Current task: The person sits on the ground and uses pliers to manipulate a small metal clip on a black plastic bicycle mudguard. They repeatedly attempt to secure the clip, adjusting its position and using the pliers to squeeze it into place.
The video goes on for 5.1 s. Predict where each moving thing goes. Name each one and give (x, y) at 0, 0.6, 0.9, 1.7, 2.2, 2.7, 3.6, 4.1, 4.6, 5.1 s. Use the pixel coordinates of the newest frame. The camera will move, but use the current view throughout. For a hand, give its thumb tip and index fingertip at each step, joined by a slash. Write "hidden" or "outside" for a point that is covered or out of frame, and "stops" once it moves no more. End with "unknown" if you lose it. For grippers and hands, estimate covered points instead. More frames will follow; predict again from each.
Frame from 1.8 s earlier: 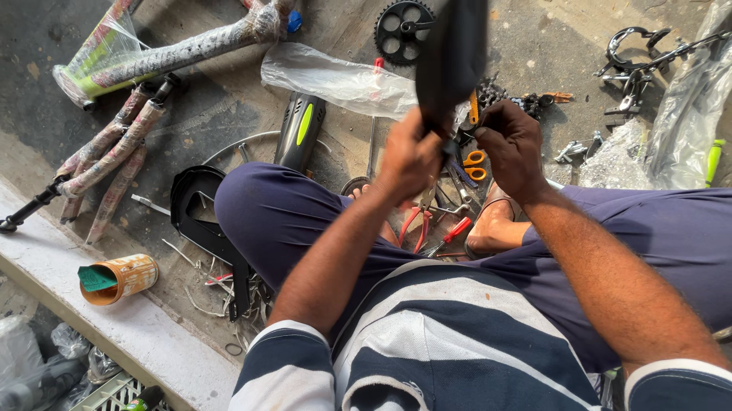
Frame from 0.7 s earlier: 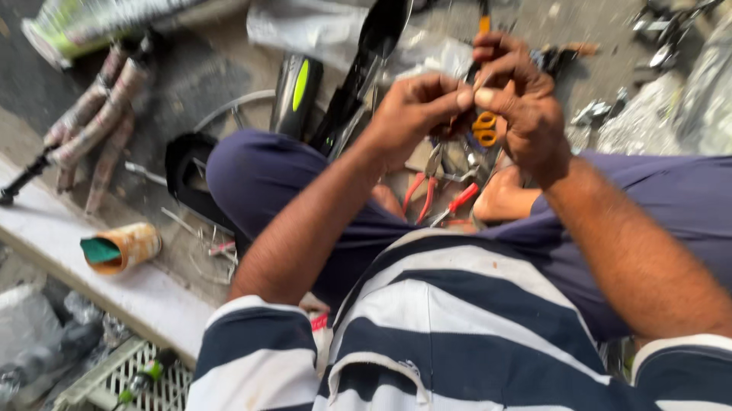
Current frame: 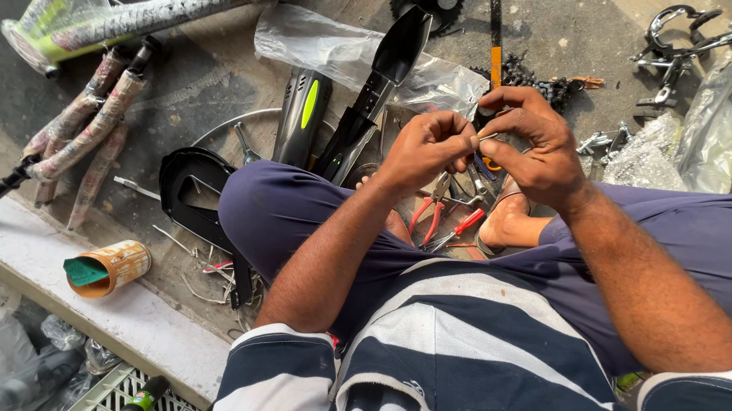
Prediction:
small metal wire clip: (484, 138) (477, 129) hidden hidden (476, 92) (477, 91) hidden hidden hidden hidden
red-handled combination pliers: (432, 205) (432, 205) (432, 205) (463, 175) (508, 140) (505, 142) (505, 146) (506, 147) (497, 155) (490, 164)
left hand: (473, 139)/(473, 145) (467, 133)/(461, 137) (459, 112)/(457, 117) (454, 91)/(449, 93) (466, 98)/(458, 94) (470, 100)/(463, 96) (510, 125)/(469, 128) (503, 124)/(463, 129) (489, 127)/(462, 138) (477, 130)/(458, 141)
right hand: (488, 147)/(484, 138) (480, 147)/(486, 117) (445, 211)/(460, 203) (458, 177)/(458, 178) (499, 162)/(507, 149) (497, 167)/(512, 148) (494, 163)/(518, 146) (504, 153)/(525, 139) (501, 160)/(515, 148) (493, 163)/(514, 149)

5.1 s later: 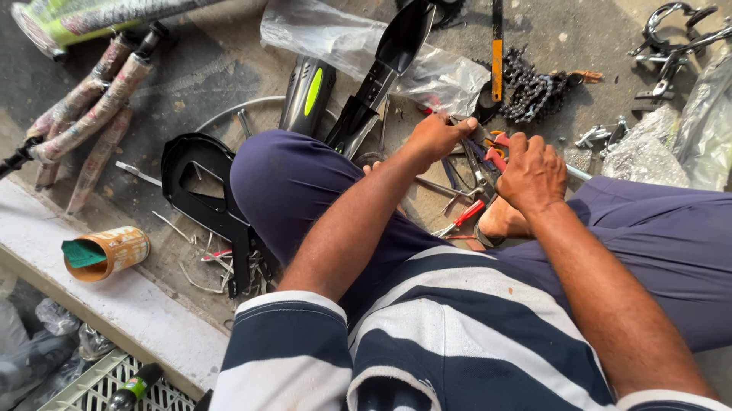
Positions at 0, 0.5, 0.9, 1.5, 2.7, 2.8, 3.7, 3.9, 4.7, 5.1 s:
small metal wire clip: hidden (475, 91) (469, 100) (460, 113) (469, 93) (468, 93) (460, 111) (456, 104) (453, 115) (454, 116)
red-handled combination pliers: (489, 154) (498, 137) (487, 143) (486, 145) (490, 142) (489, 142) (487, 153) (481, 164) (472, 172) (471, 173)
left hand: (478, 123)/(458, 134) (464, 93)/(476, 91) (461, 101)/(490, 98) (462, 104)/(466, 95) (471, 111)/(472, 91) (470, 109)/(473, 93) (461, 117)/(463, 106) (458, 115)/(458, 100) (448, 112)/(473, 130) (449, 113)/(470, 134)
right hand: (491, 156)/(513, 143) (492, 171)/(504, 141) (480, 179)/(485, 145) (478, 175)/(487, 149) (469, 174)/(475, 151) (470, 172)/(474, 143) (477, 187)/(477, 155) (473, 204)/(459, 180) (464, 210)/(456, 198) (458, 212)/(454, 201)

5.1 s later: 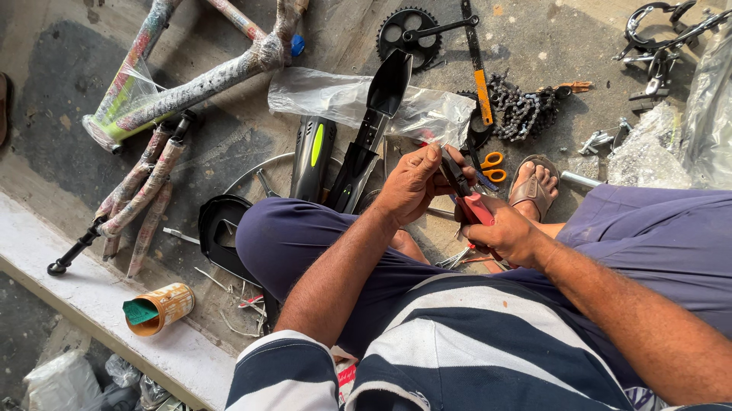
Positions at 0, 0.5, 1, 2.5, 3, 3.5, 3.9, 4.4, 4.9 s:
black plastic bicycle mudguard: (372, 129) (372, 129) (372, 129) (383, 136) (383, 96) (423, 104) (411, 112) (420, 118) (424, 117)
small metal wire clip: (440, 146) hidden hidden (511, 120) (527, 98) (503, 96) (474, 121) (452, 122) (447, 117)
red-handled combination pliers: (467, 196) (473, 185) (474, 179) (445, 212) stops
left hand: (431, 146)/(458, 161) (441, 142)/(442, 127) (423, 130)/(426, 118) (396, 140)/(369, 123) (400, 99)/(367, 85) (445, 115)/(436, 86) (438, 140)/(431, 115) (444, 140)/(438, 116) (450, 136)/(445, 110)
right hand: (463, 235)/(460, 224) (468, 217)/(468, 194) (471, 210)/(461, 196) (518, 120)/(517, 112) (536, 99)/(537, 93) (515, 100)/(518, 90) (485, 127)/(485, 109) (456, 123)/(469, 116) (447, 120)/(459, 109)

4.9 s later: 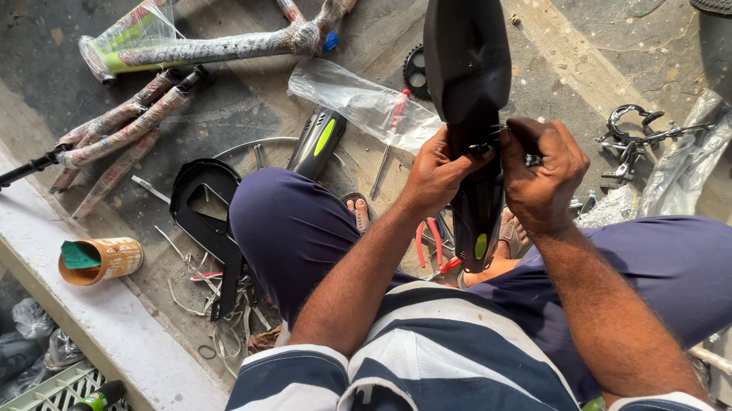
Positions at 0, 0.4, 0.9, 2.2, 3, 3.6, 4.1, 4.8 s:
black plastic bicycle mudguard: (472, 126) (478, 127) (479, 128) (488, 136) (485, 142) (487, 141) (480, 141) (475, 139)
small metal wire clip: (499, 129) (504, 131) (504, 125) (500, 147) (493, 152) stops
left hand: (483, 152)/(485, 130) (485, 151)/(488, 129) (485, 156)/(490, 130) (487, 162)/(493, 135) (507, 175)/(496, 137) (510, 176)/(498, 137) (498, 169)/(486, 119) (490, 168)/(480, 119)
right hand: (499, 131)/(512, 126) (504, 133)/(516, 121) (506, 126)/(516, 129) (514, 155)/(512, 130) (511, 156)/(507, 137) (513, 152)/(509, 140) (508, 171)/(500, 136) (501, 179)/(491, 133)

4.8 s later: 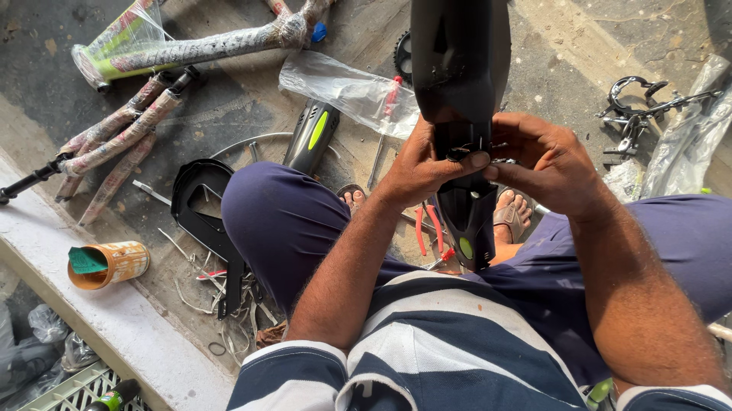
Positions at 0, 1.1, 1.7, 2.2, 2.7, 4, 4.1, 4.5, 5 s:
black plastic bicycle mudguard: (461, 132) (473, 81) (422, 83) (396, 96) (420, 39) (491, 52) (491, 52) (492, 52) (502, 52)
red-handled combination pliers: (428, 220) (428, 220) (428, 220) (435, 217) hidden (546, 99) (551, 96) (555, 101) (568, 96)
left hand: (478, 162)/(467, 111) (456, 118)/(407, 74) (411, 78)/(405, 48) (377, 51)/(381, 62) (404, 50)/(403, 13) (455, 82)/(468, 37) (457, 82)/(470, 37) (459, 86)/(475, 39) (463, 88)/(480, 40)
right hand: (490, 172)/(478, 125) (458, 172)/(466, 153) (514, 126)/(531, 109) (431, 203)/(438, 193) (422, 209)/(429, 203) (603, 125)/(570, 94) (611, 119)/(576, 100) (614, 118)/(580, 103) (628, 109)/(591, 111)

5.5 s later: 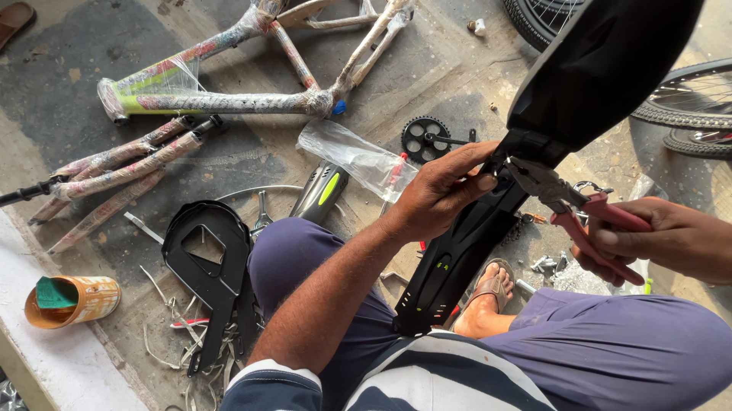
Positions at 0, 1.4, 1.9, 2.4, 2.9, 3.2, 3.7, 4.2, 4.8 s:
black plastic bicycle mudguard: (526, 158) (515, 160) (513, 161) (518, 165) (503, 156) (460, 147) (443, 156) (442, 129) (445, 141)
red-handled combination pliers: (572, 205) (557, 203) (554, 206) (559, 212) (561, 216) (537, 222) (467, 272) (418, 308) (418, 308)
red and blue long-handled pliers: (451, 259) (451, 259) (451, 259) (451, 259) (451, 259) (451, 259) (451, 259) (425, 260) (464, 224)
left hand: (489, 181)/(505, 148) (486, 178)/(496, 147) (492, 179)/(494, 146) (495, 181)/(500, 152) (480, 179)/(485, 148) (448, 140)/(444, 121) (438, 125)/(436, 117) (431, 145)/(430, 126) (436, 153)/(436, 134)
right hand: (587, 231)/(594, 249) (586, 223)/(578, 248) (573, 240)/(561, 248) (569, 257)/(567, 257) (592, 250)/(575, 245) (548, 253)/(540, 255) (406, 292)/(410, 289) (415, 261)/(429, 244) (448, 222)/(448, 230)

